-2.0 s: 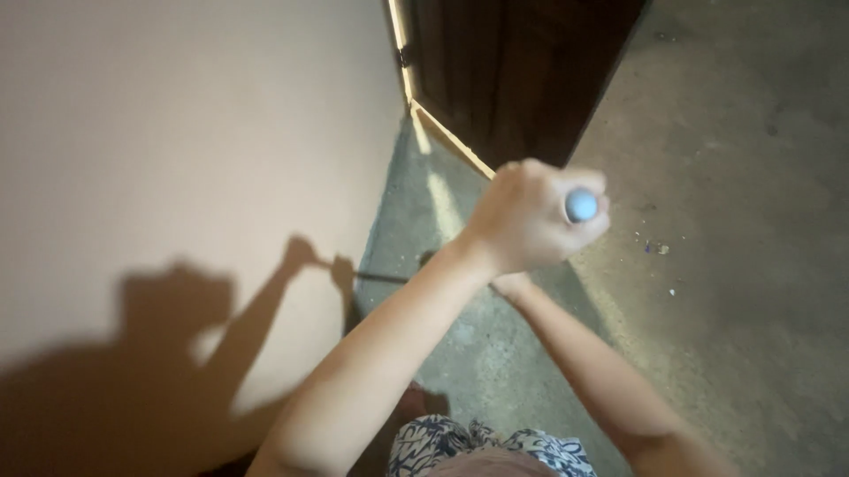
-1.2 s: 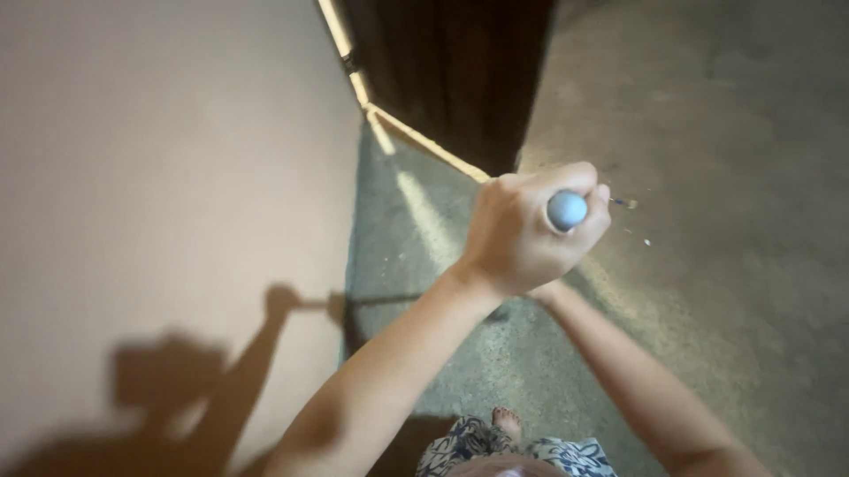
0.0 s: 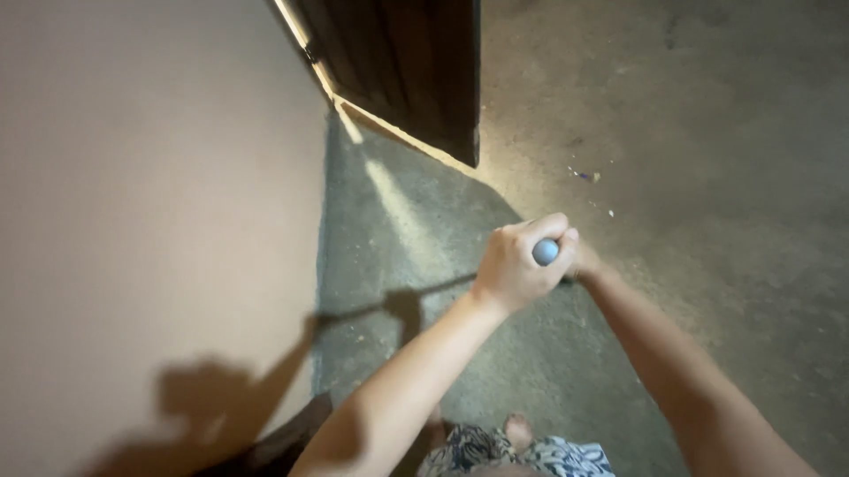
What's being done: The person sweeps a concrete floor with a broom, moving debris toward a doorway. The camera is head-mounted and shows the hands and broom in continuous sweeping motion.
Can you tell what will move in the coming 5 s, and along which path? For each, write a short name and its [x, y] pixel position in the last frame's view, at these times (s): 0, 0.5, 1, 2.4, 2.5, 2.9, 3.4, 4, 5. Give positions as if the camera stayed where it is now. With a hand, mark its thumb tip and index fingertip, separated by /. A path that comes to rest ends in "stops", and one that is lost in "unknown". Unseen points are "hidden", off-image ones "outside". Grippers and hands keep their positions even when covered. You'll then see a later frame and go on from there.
broom with blue-tipped handle: [554, 258] [599, 304] [674, 322] [651, 287] [638, 262] [641, 176] [690, 277] [730, 179] [833, 166]
left hand: [575, 231]/[560, 245] [674, 224]/[654, 249] [808, 286]/[746, 315] [746, 227]/[720, 246] [739, 204]/[721, 224] [753, 185]/[701, 196] [744, 227]/[721, 240] outside/[810, 139] outside
right hand: [525, 255]/[522, 243] [555, 287]/[556, 287] [628, 288]/[634, 293] [626, 284]/[630, 286] [611, 255]/[615, 258] [611, 182]/[611, 184] [668, 272]/[685, 263] [685, 186]/[682, 190] [766, 184]/[775, 175]

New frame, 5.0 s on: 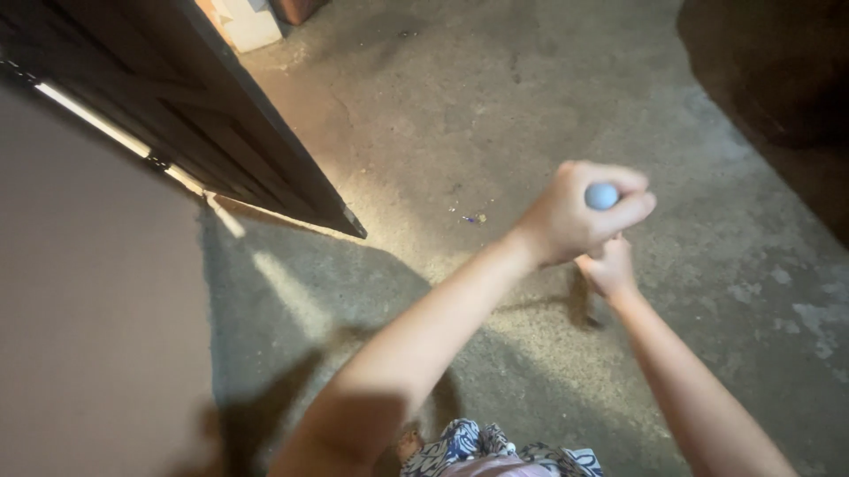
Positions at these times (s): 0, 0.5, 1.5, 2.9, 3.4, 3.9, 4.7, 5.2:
broom with blue-tipped handle: [594, 252] [545, 229] [514, 212] [572, 201] [478, 138] [647, 160] [664, 84] [598, 91]
left hand: [642, 206]/[616, 230] [633, 227]/[617, 245] [601, 225]/[586, 236] [581, 162]/[574, 174] [557, 109]/[549, 123] [660, 131]/[657, 135] outside/[734, 11] [695, 32]/[682, 44]
right hand: [570, 249]/[577, 236] [519, 237]/[522, 222] [497, 214]/[501, 209] [562, 203]/[570, 192] [469, 149]/[481, 158] [606, 165]/[620, 165] [618, 104]/[627, 90] [559, 120]/[553, 113]

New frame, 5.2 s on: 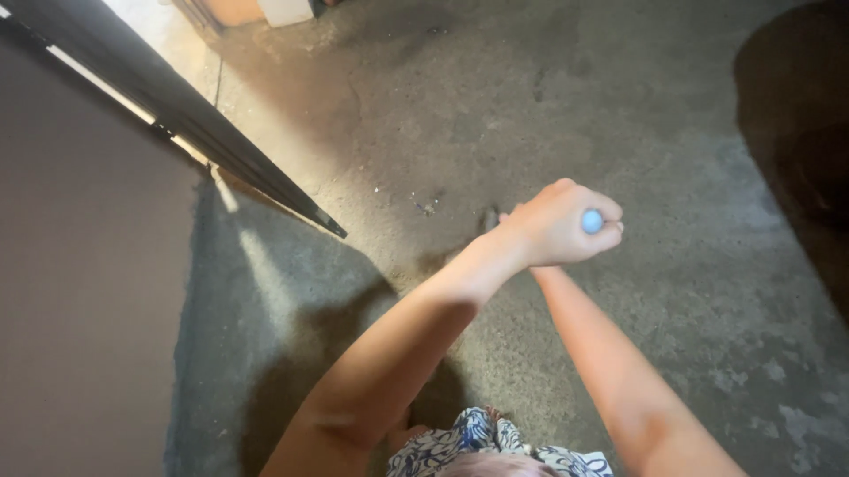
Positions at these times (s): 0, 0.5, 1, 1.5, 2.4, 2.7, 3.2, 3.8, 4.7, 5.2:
broom with blue-tipped handle: [533, 225] [626, 248] [549, 216] [640, 239] [545, 181] [517, 194] [504, 147] [441, 138] [419, 123] [442, 165]
left hand: [618, 229]/[603, 235] [681, 204]/[648, 220] [661, 236]/[651, 243] [674, 213]/[666, 218] [574, 129]/[559, 142] [535, 138]/[522, 152] [526, 105]/[521, 114] [500, 136]/[486, 145] [477, 124]/[469, 132] [460, 87]/[457, 100]
right hand: [506, 225]/[504, 213] [607, 249]/[611, 235] [527, 211]/[542, 222] [619, 229]/[625, 219] [543, 178]/[548, 178] [520, 190]/[521, 184] [497, 153]/[502, 134] [435, 142]/[445, 152] [418, 133]/[422, 123] [436, 170]/[442, 161]

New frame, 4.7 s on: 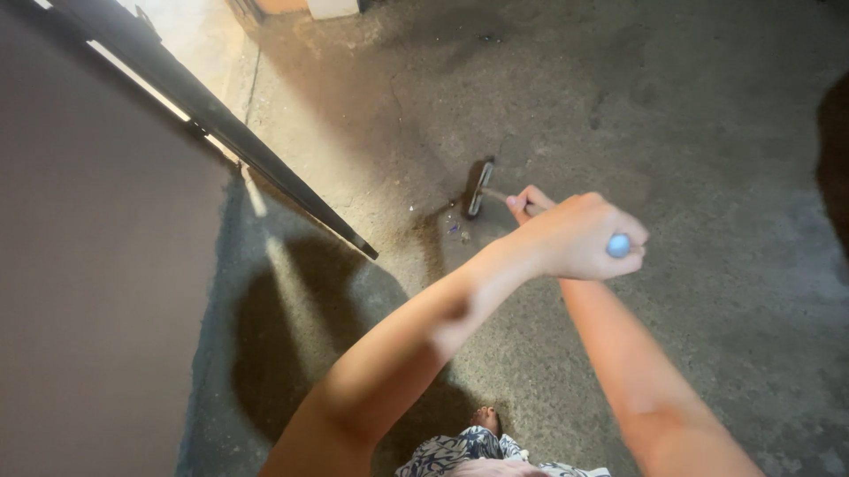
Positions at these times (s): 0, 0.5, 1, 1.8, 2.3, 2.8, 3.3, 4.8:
broom with blue-tipped handle: [535, 209] [553, 258] [603, 223] [590, 239] [776, 278] [724, 202] outside [829, 222]
left hand: [641, 254]/[624, 257] [628, 210]/[616, 219] [729, 240]/[685, 242] [727, 281]/[704, 285] outside/[836, 267] outside outside outside
right hand: [518, 204]/[521, 191] [527, 242]/[533, 230] [553, 206]/[559, 197] [561, 228]/[569, 215] [726, 278]/[730, 266] [680, 206]/[684, 189] [780, 232]/[780, 220] [736, 201]/[740, 199]

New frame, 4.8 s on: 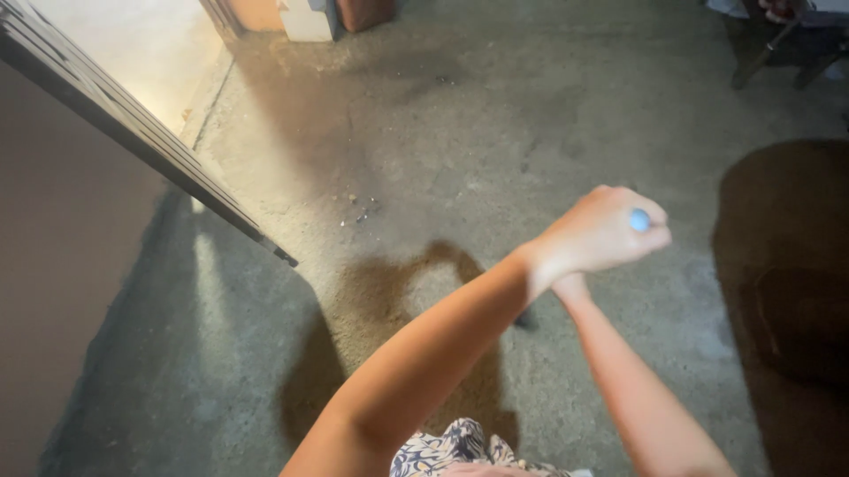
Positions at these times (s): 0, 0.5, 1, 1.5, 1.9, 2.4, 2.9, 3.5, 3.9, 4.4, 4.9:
broom with blue-tipped handle: [570, 265] [621, 270] [570, 249] [517, 188] [496, 213] [468, 150] [468, 206] [463, 197] [510, 306] [389, 239] [421, 300]
left hand: [658, 231]/[645, 239] [677, 232]/[673, 237] [618, 231]/[613, 235] [556, 147]/[548, 155] [509, 169]/[511, 172] [498, 127]/[496, 134] [477, 151]/[473, 162] [474, 156]/[465, 166] [508, 274]/[492, 286] [419, 264]/[412, 266] [383, 267]/[379, 278]
right hand: [540, 242]/[548, 241] [601, 257]/[612, 240] [556, 230]/[553, 227] [511, 179]/[517, 170] [489, 204]/[502, 188] [464, 156]/[469, 145] [472, 212]/[483, 207] [462, 194]/[476, 179] [513, 304]/[523, 310] [386, 219]/[400, 209] [439, 299]/[456, 300]

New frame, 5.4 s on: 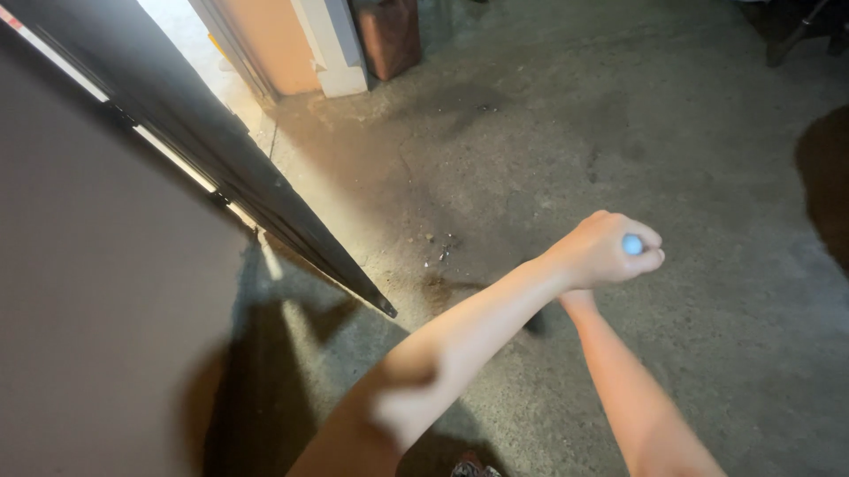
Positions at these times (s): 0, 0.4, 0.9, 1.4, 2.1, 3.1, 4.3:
broom with blue-tipped handle: [577, 276] [609, 247] [544, 269] [537, 245] [511, 232] [512, 243] [492, 261]
left hand: [658, 260]/[655, 259] [674, 190]/[638, 211] [625, 241]/[625, 237] [588, 184]/[581, 199] [575, 178]/[568, 185] [587, 178]/[575, 191] [562, 237]/[554, 240]
right hand: [548, 261]/[555, 258] [583, 254]/[592, 259] [526, 247]/[536, 242] [522, 252]/[526, 258] [486, 221]/[494, 233] [494, 251]/[497, 266] [477, 257]/[481, 261]

